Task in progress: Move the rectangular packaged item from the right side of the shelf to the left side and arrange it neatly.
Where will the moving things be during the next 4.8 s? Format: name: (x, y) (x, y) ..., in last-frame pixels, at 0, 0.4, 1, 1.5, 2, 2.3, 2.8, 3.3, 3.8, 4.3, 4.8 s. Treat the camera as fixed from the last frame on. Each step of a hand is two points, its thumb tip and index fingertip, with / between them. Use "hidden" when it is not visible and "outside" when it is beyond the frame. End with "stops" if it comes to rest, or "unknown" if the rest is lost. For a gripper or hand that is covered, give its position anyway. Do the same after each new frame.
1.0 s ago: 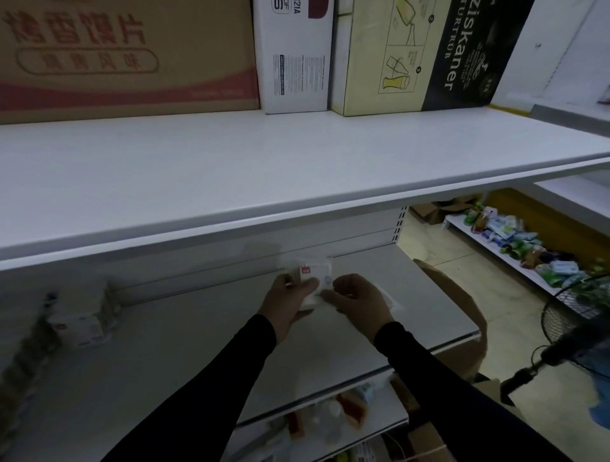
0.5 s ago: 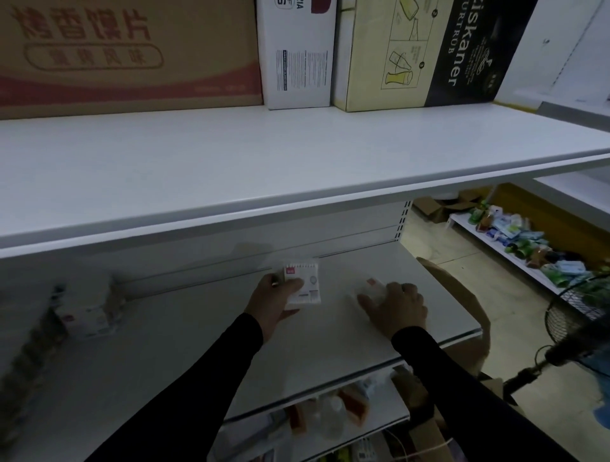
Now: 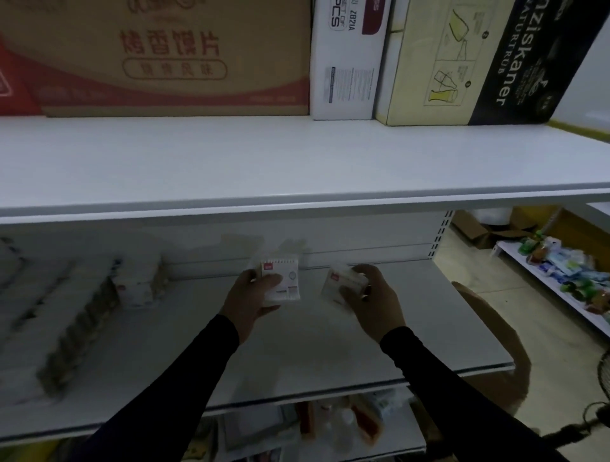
small white packet with red logo: (343, 285) (265, 287) (121, 324) (106, 310) (115, 303) (117, 302) (81, 314) (81, 314) hidden hidden hidden
small white packet with red logo: (280, 278) (194, 278) (17, 291) outside outside (2, 294) (25, 292) (89, 284) (123, 314) (129, 309) hidden
small white packet with red logo: hidden hidden hidden hidden hidden hidden hidden (23, 301) outside (3, 302) (51, 305)
left hand: (276, 278)/(275, 274) (190, 276)/(192, 268) (4, 284)/(24, 276) outside outside outside/(5, 282) (11, 288)/(27, 280) (16, 286)/(29, 281) outside outside/(4, 288) (37, 300)/(45, 286)
right hand: (343, 290)/(351, 273) (272, 287)/(275, 271) (138, 323)/(161, 295) (122, 307)/(141, 288) (128, 300)/(147, 282) (131, 297)/(150, 282) (101, 282)/(115, 285) (101, 279)/(104, 291) (124, 316)/(142, 310) (126, 309)/(156, 297) (68, 286)/(82, 295)

